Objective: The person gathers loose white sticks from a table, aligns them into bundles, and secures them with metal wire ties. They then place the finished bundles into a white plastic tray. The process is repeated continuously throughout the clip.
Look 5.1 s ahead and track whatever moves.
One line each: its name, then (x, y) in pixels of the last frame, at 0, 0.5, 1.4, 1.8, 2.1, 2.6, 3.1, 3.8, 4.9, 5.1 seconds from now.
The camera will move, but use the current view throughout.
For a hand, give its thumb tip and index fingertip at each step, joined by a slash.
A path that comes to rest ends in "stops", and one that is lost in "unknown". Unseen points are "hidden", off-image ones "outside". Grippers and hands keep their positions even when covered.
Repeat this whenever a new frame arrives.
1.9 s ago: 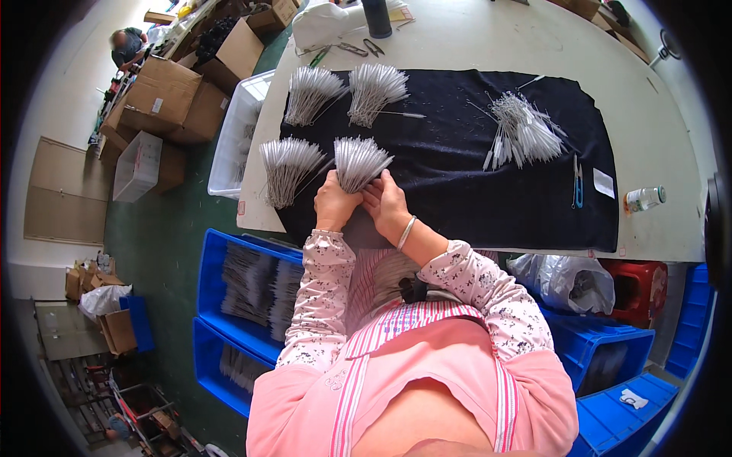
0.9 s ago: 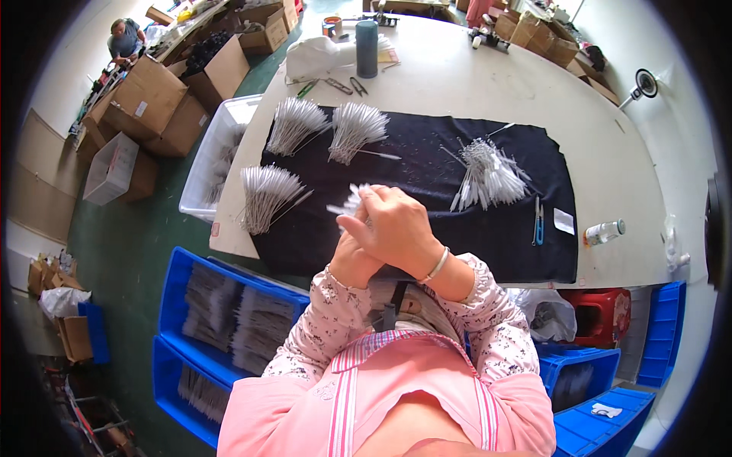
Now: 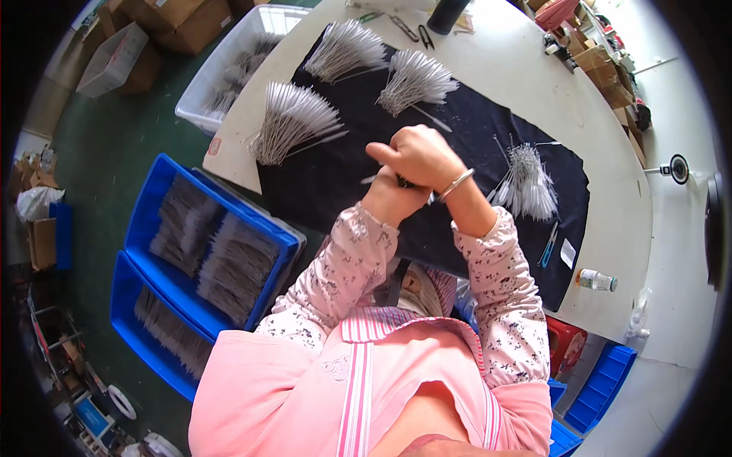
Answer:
bundle of white wire brushes: (400, 182) (385, 197) (405, 199) (419, 222) (404, 222) (398, 225) (425, 207) (397, 124) (397, 55) (420, 59)
bundle of white wire brushes: (292, 121) (292, 121) (292, 121) (292, 121) (292, 121) (292, 121) (292, 121) (293, 129) (190, 139) (165, 160)
left hand: (432, 183)/(434, 169) (433, 192)/(436, 181) (419, 235)/(411, 214) (412, 242)/(398, 227) (400, 241)/(388, 221) (408, 267)/(404, 237) (406, 272)/(390, 217) (298, 165)/(261, 111) (198, 139)/(210, 137) (172, 158)/(183, 155)
right hand: (371, 150)/(403, 160) (387, 186)/(398, 170) (395, 251)/(413, 201) (382, 249)/(389, 236) (375, 250)/(376, 227) (373, 257)/(374, 226) (401, 223)/(405, 208) (380, 153)/(383, 144) (387, 74)/(387, 76) (411, 75)/(410, 77)

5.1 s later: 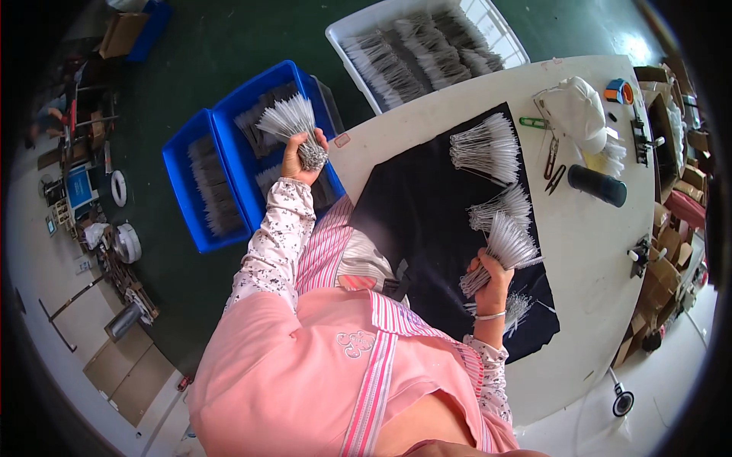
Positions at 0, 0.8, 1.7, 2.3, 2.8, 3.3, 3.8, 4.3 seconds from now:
bundle of white wire brushes: (502, 249) (552, 121) (476, 51) (473, 59) (457, 29) (457, 29) hidden hidden
bundle of white wire brushes: (295, 129) (364, 84) (351, 75) (361, 70) (379, 57) (400, 36) (447, 23) (468, 41)
left hand: (302, 133)/(313, 130) (369, 94)/(378, 99) (353, 84)/(361, 95) (362, 80)/(368, 90) (382, 62)/(392, 72) (385, 37)/(404, 58) (390, 18)/(431, 28) (370, 105)/(374, 115)
right hand: (485, 254)/(488, 246) (534, 139)/(540, 121) (486, 45)/(475, 38) (481, 52)/(471, 43) (431, 52)/(410, 26) (397, 49)/(381, 38) (437, 18)/(440, 19) (465, 27)/(477, 38)

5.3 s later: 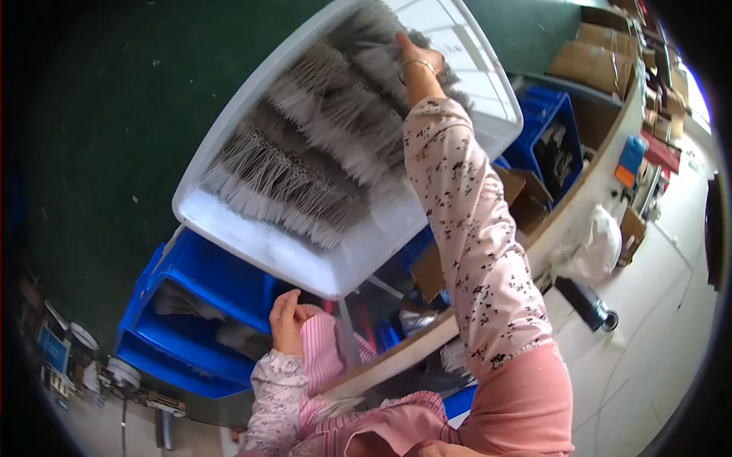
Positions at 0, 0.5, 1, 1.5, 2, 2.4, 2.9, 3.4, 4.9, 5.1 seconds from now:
bundle of white wire brushes: (454, 356) (454, 356) (454, 356) (479, 318) (484, 317) (484, 315) (481, 307) (488, 319) (457, 378) (453, 375)
left hand: (293, 293)/(300, 292) (312, 335)/(315, 324) (468, 362)/(459, 324) (452, 326)/(478, 305) (454, 315)/(479, 298) (455, 325)/(475, 291) (458, 323)/(460, 276) (476, 326)/(476, 318) (471, 382)/(447, 352) (469, 381)/(444, 355)
right hand: (394, 36)/(425, 54) (591, 275)/(580, 260) (476, 345)/(456, 342) (467, 323)/(479, 328) (466, 327)/(485, 333) (475, 333)/(483, 341) (495, 316)/(467, 298) (493, 331)/(490, 304) (451, 390)/(464, 356) (453, 384)/(453, 361)

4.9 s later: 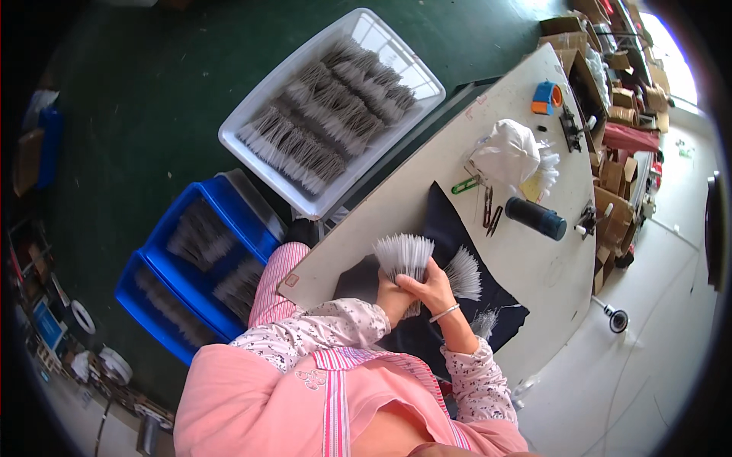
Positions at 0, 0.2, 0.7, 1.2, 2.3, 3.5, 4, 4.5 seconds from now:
bundle of white wire brushes: (404, 263) (400, 260) (392, 238) (374, 200) (343, 56) (345, 56) (342, 50) (342, 50)
left hand: (424, 282)/(401, 259) (422, 281)/(400, 266) (432, 262)/(423, 262) (428, 254)/(397, 228) (403, 226)/(399, 205) (396, 230)/(396, 216) (391, 219)/(391, 204) (381, 204)/(380, 192)
right hand: (399, 277)/(413, 255) (401, 269)/(404, 259) (381, 252)/(404, 257) (370, 223)/(380, 208) (361, 46)/(335, 41) (354, 51)/(348, 38) (404, 67)/(400, 55) (455, 238)/(455, 224)

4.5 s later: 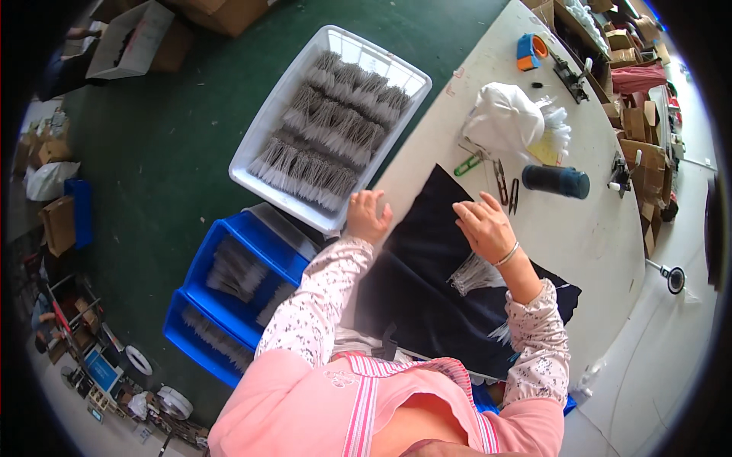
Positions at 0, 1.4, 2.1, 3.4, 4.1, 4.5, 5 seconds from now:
bunch of loose white wire brushes: (503, 332) (503, 332) (503, 332) (503, 332) (503, 332) (503, 332) (511, 305)
left hand: (386, 205)/(381, 193) (375, 189)/(360, 177) (399, 195)/(381, 182) (396, 330)/(391, 317) (420, 327)/(417, 313) (486, 312)/(474, 305) (510, 300)/(498, 299)
right hand: (462, 221)/(457, 206) (445, 334)/(438, 330) (432, 350)/(432, 344) (445, 347)/(450, 334) (424, 359)/(430, 350) (514, 346)/(514, 346) (521, 313)/(534, 304)

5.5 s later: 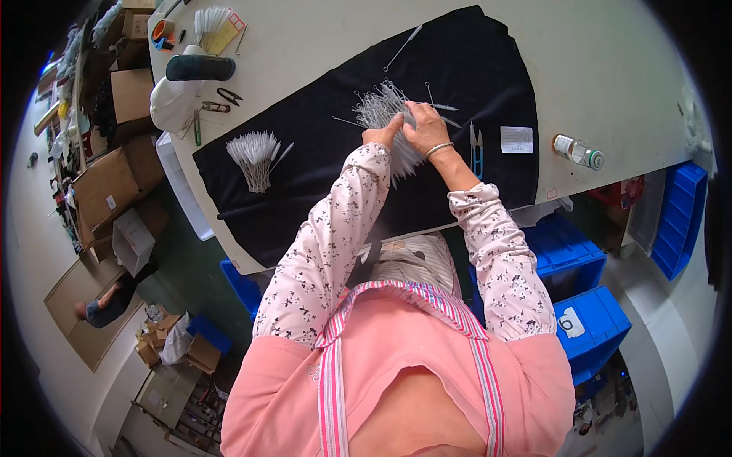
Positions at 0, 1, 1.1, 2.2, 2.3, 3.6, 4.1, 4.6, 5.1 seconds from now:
bunch of loose white wire brushes: (391, 126) (364, 156) (363, 155) (331, 238) (327, 241) (268, 258) (263, 271) (270, 267) (261, 318)
left hand: (400, 118)/(380, 133) (371, 143)/(368, 131) (368, 144)/(364, 131) (336, 247)/(350, 208) (330, 250)/(342, 211) (269, 250)/(263, 230) (256, 278)/(259, 255) (272, 272)/(271, 254) (288, 308)/(289, 293)
right hand: (405, 123)/(407, 103) (403, 128)/(399, 108) (401, 127)/(397, 107) (316, 165)/(314, 167) (312, 164)/(310, 166) (287, 300)/(298, 304) (276, 258)/(283, 251) (253, 246)/(261, 231) (220, 343)/(217, 300)

